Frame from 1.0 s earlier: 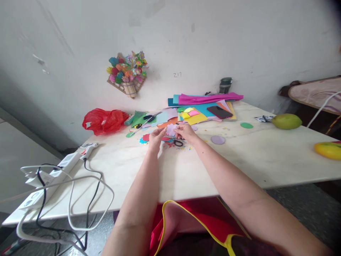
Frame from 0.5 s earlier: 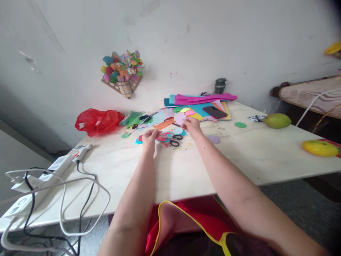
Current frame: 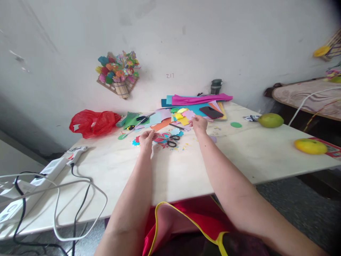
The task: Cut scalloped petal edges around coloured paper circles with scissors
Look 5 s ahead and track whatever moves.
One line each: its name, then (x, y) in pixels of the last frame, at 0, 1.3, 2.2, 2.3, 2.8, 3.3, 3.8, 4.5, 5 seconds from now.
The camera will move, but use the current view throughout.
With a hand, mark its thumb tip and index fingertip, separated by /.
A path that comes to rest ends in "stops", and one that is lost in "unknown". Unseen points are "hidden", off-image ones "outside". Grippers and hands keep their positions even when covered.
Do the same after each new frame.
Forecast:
lavender scalloped paper flower: (190, 117) (188, 128) stops
left hand: (155, 129)/(155, 132) (124, 138)/(131, 136) (157, 139)/(154, 137) (159, 140)/(155, 138) (158, 141)/(155, 139) (156, 138)/(156, 140) (158, 138)/(158, 139) (157, 140)/(157, 136) (163, 141)/(162, 140)
right hand: (192, 117)/(189, 118) (191, 129)/(189, 127) (170, 139)/(168, 137) (170, 140)/(167, 137) (169, 141)/(166, 136) (172, 138)/(169, 136) (166, 140)/(163, 138) stops

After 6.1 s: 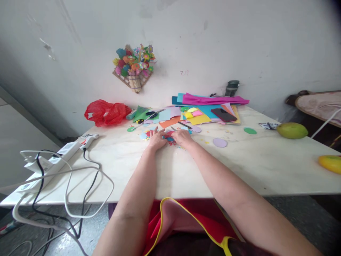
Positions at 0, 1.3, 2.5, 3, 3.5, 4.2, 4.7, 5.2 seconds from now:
pink paper circle: hidden (170, 133) (169, 128) (167, 132) (167, 131) (166, 129) stops
left hand: (165, 141)/(170, 137) (166, 134)/(169, 133) (162, 131)/(165, 130) (167, 130)/(166, 131) (165, 128)/(165, 131) (163, 126)/(163, 130) (161, 125)/(161, 128) (160, 126)/(160, 129)
right hand: (173, 136)/(172, 138) (173, 133)/(173, 132) (172, 128)/(173, 129) (174, 132)/(168, 133) (175, 134)/(173, 132) (172, 138)/(170, 138) (171, 139)/(170, 138) (172, 133)/(172, 134)

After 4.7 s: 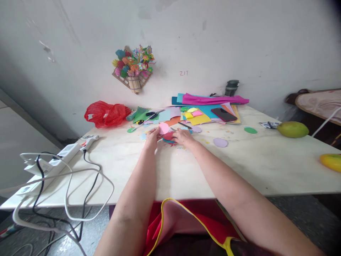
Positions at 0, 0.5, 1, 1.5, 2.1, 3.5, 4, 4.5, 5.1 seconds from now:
pink paper circle: (165, 128) (163, 128) (162, 127) (168, 132) (170, 130) stops
left hand: (161, 126)/(161, 129) (160, 126)/(160, 129) (160, 126)/(159, 129) (165, 129)/(164, 132) (172, 134)/(168, 136) (170, 130)/(166, 134) stops
right hand: (171, 139)/(171, 138) (172, 134)/(172, 135) (173, 133)/(169, 130) (170, 130)/(171, 132) (172, 129)/(175, 131) (171, 131)/(172, 130) (171, 130)/(173, 132) stops

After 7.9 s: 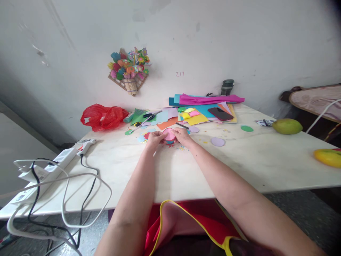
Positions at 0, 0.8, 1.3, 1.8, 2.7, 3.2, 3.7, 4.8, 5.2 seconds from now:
pink paper circle: (169, 134) (168, 134) (167, 134) (168, 134) (170, 131) (175, 129) (174, 134) stops
red paper circle: hidden hidden hidden hidden (170, 136) (157, 127) (142, 127) (161, 128) (165, 130)
left hand: (169, 133)/(164, 137) (168, 133)/(165, 136) (168, 133)/(165, 136) (169, 133)/(165, 136) (169, 133)/(166, 136) (156, 125)/(155, 130) (140, 126)/(141, 131) (161, 127)/(159, 131) (164, 128)/(162, 132)
right hand: (169, 130)/(172, 136) (169, 130)/(172, 135) (170, 131)/(170, 130) (170, 131)/(170, 131) (173, 127)/(174, 130) (179, 129)/(177, 125) (178, 134)/(176, 133) (193, 128)/(192, 127) (192, 129)/(194, 126)

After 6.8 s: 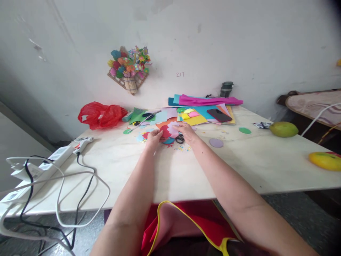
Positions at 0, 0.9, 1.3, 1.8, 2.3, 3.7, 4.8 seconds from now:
red paper circle: (166, 132) (169, 137) (168, 138) (169, 138) (169, 138) (168, 138) (166, 135)
left hand: (166, 129)/(164, 133) (168, 132)/(169, 135) (168, 131)/(167, 135) (169, 133)/(167, 136) (170, 132)/(166, 136) (170, 132)/(165, 135) (155, 123)/(161, 131)
right hand: (172, 126)/(171, 127) (169, 133)/(172, 135) (171, 129)/(173, 132) (170, 130)/(172, 133) (171, 130)/(173, 133) (170, 130)/(171, 130) (170, 130)/(172, 135)

